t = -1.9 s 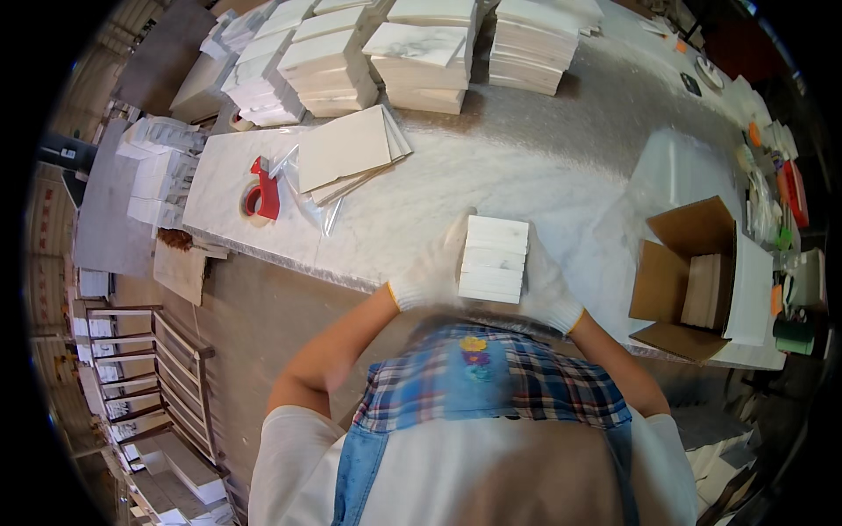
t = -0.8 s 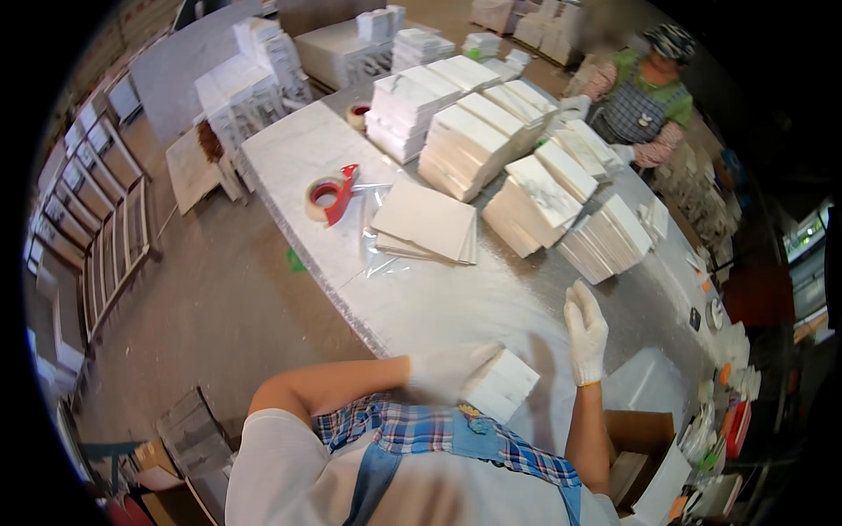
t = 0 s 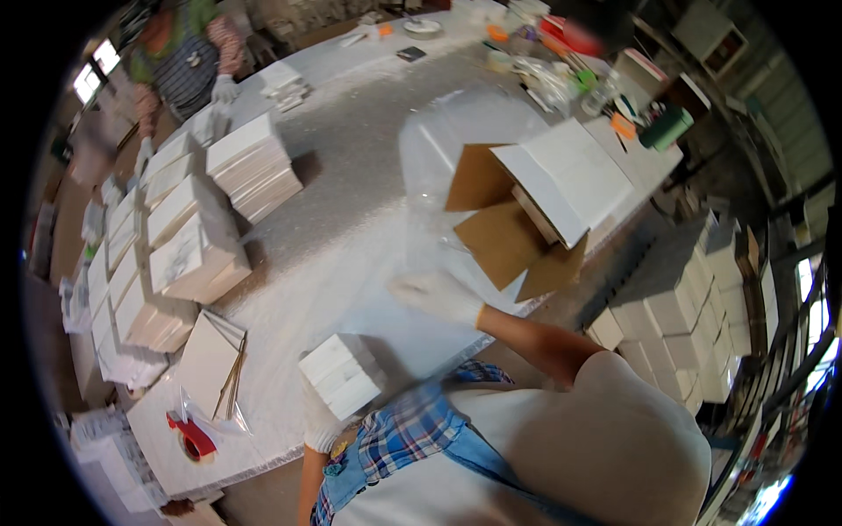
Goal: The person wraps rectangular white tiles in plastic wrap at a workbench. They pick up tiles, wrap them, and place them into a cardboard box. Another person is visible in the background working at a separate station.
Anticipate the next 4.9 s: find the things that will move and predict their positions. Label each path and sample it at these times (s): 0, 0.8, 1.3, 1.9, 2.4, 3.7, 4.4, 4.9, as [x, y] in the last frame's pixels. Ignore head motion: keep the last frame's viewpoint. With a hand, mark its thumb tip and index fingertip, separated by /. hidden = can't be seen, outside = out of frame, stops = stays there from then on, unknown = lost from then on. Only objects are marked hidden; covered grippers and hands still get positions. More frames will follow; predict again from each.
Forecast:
plastic-wrapped bundle of white tiles: [341, 375] [325, 376] [349, 363] [317, 384] [306, 388] [355, 333] [355, 321] [364, 326]
thin dark metal blade: [622, 143] [622, 143] [622, 143] [622, 143] [622, 143] [659, 171] [366, 378] [332, 381]
left hand: [364, 401]/[352, 373] [348, 404]/[331, 381] [382, 371]/[317, 361] [349, 386]/[298, 389] [340, 396]/[321, 393] [392, 349]/[315, 354] [376, 356]/[320, 326] [374, 359]/[319, 329]
right hand: [397, 302]/[391, 291] [564, 274]/[564, 276] [567, 278]/[566, 274] [614, 183]/[624, 170] [608, 160]/[614, 152] [650, 180]/[648, 174] [398, 333]/[385, 326] [376, 344]/[355, 341]

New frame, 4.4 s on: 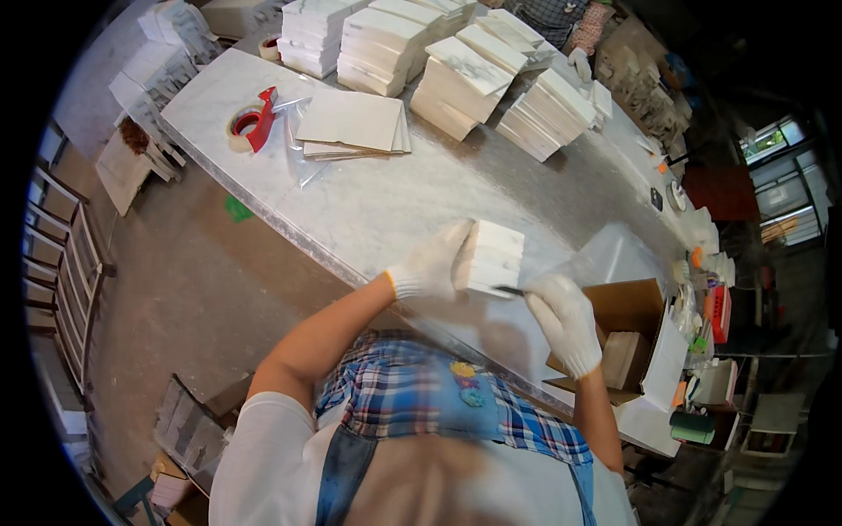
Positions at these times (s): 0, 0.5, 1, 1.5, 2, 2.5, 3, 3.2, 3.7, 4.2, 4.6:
thin dark metal blade: [513, 291] [487, 262] stops
right hand: [533, 299]/[528, 287] [502, 285]/[495, 266] [502, 286]/[491, 263] [505, 287]/[489, 265] [503, 290]/[482, 266] [509, 290]/[484, 265] [514, 288]/[485, 269] [510, 289]/[488, 267] stops

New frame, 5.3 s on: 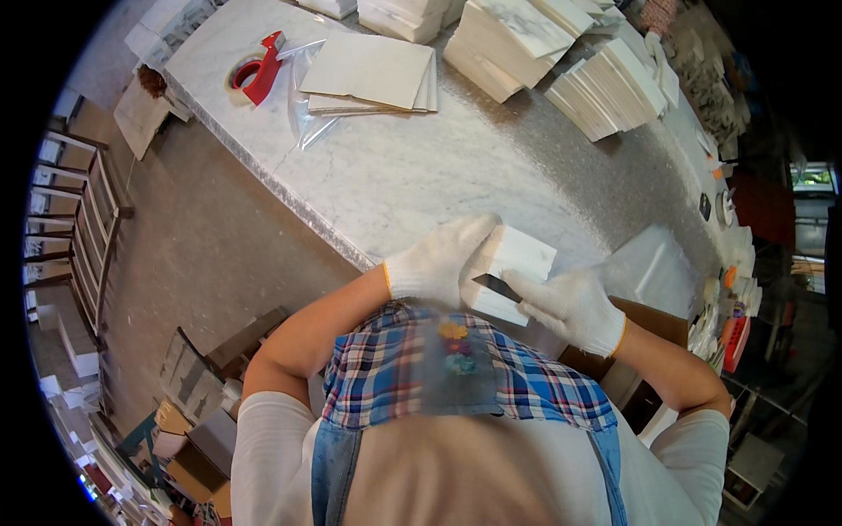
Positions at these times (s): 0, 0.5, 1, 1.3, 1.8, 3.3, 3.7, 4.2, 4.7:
plastic-wrapped bundle of white tiles: [509, 272] [510, 270] [511, 269] [511, 268] [510, 269] [509, 267] [510, 262] [498, 254] [483, 244]
thin dark metal blade: [499, 285] [499, 282] [501, 282] [500, 283] [497, 285] [569, 221] [594, 269] [488, 405] [604, 436]
left hand: [485, 297]/[497, 225] [486, 291]/[494, 227] [486, 304]/[496, 218] [484, 296]/[496, 220] [483, 295]/[494, 219] [479, 286]/[494, 214] [475, 282]/[492, 209] [469, 282]/[493, 208] [461, 281]/[493, 215]
right hand: [525, 307]/[508, 275] [525, 306]/[506, 270] [528, 303]/[510, 270] [528, 305]/[510, 275] [526, 304]/[505, 276] [574, 257]/[580, 197] [582, 314]/[611, 255] [503, 423]/[497, 410] [596, 447]/[591, 447]

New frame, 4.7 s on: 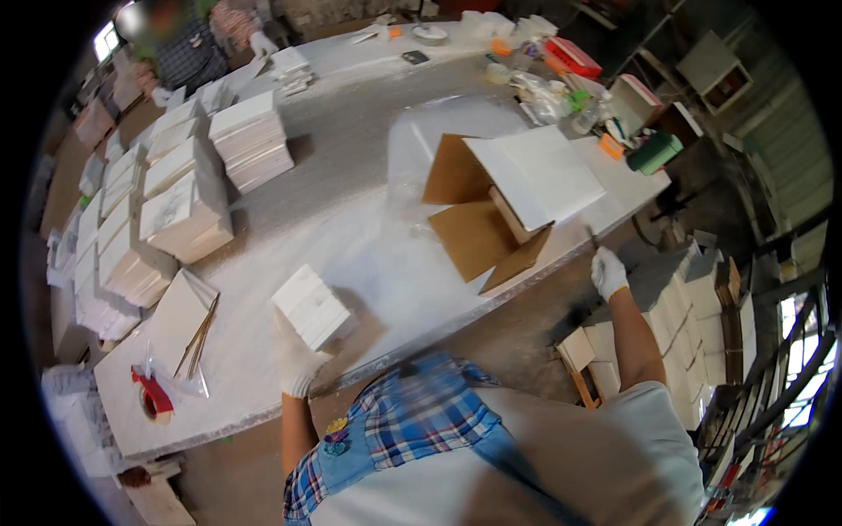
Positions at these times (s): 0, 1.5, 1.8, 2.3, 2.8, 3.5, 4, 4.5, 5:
plastic-wrapped bundle of white tiles: [313, 308] [303, 297] [356, 333] [426, 254] hidden hidden hidden hidden hidden
thin dark metal blade: [592, 237] hidden hidden hidden hidden hidden hidden [599, 171] [599, 171]
left hand: [338, 337]/[293, 291] [333, 340]/[309, 303] [343, 327]/[345, 305] [420, 241]/[430, 234] [467, 202]/[473, 200] [458, 222]/[459, 215] [488, 208]/[489, 205] [486, 216]/[486, 214] [489, 212]/[490, 211]
right hand: [601, 248]/[598, 254] [325, 330]/[308, 258] [344, 301]/[356, 295] [575, 199]/[572, 179] [570, 151]/[562, 161] [569, 158]/[564, 168] [569, 158]/[565, 165] [575, 159]/[566, 167] [573, 159]/[566, 172]

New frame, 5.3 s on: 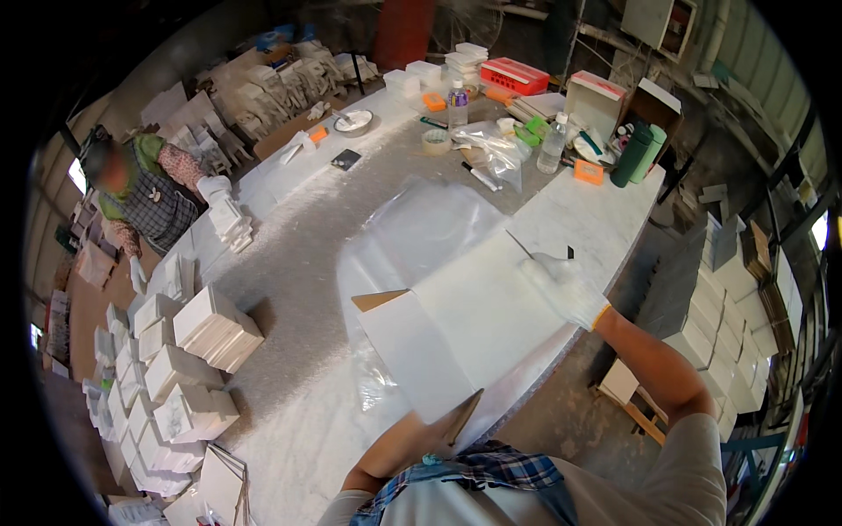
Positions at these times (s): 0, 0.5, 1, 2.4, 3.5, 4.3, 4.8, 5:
white cardboard box with brown interior: [470, 323] [475, 328] [483, 328] [496, 283] [512, 313] [538, 308] [530, 294] [533, 291]
left hand: [458, 346]/[464, 335] [465, 341]/[472, 331] [473, 333]/[481, 323] [462, 405]/[458, 397] [470, 410]/[458, 397] [233, 457]/[219, 454] [232, 475]/[208, 468] [233, 478]/[210, 474]
right hand: [527, 265]/[528, 267] [532, 266]/[530, 266] [538, 268]/[532, 266] [554, 237]/[560, 237] [612, 300]/[596, 276] [527, 400]/[513, 351] [554, 380]/[531, 327] [554, 377]/[532, 327]

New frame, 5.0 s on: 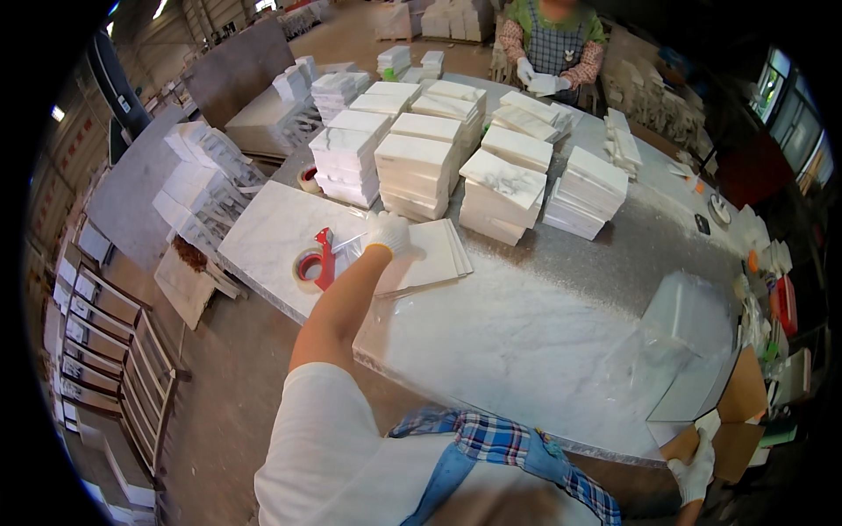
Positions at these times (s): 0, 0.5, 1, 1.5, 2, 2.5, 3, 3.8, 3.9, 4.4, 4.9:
white cardboard sheet: [416, 256] [423, 266] [573, 267] [467, 253] [453, 247] [717, 258] [760, 435] hidden hidden hidden hidden
left hand: [421, 257]/[399, 228] [417, 245]/[402, 237] [545, 212]/[539, 220] [467, 207]/[462, 205] [443, 204]/[442, 204] [670, 185]/[658, 182] [770, 383]/[772, 378] [700, 393]/[718, 393] [698, 400]/[715, 401] [695, 407]/[711, 410] [690, 399]/[709, 403]
right hand: [672, 470]/[704, 432] [669, 468]/[702, 431] [668, 465]/[700, 432] [666, 465]/[699, 435] [670, 465]/[701, 431] [669, 466]/[702, 435] [661, 464]/[690, 449] [671, 463]/[692, 456] [675, 467]/[695, 461] [678, 472]/[696, 469] [679, 477]/[695, 475]

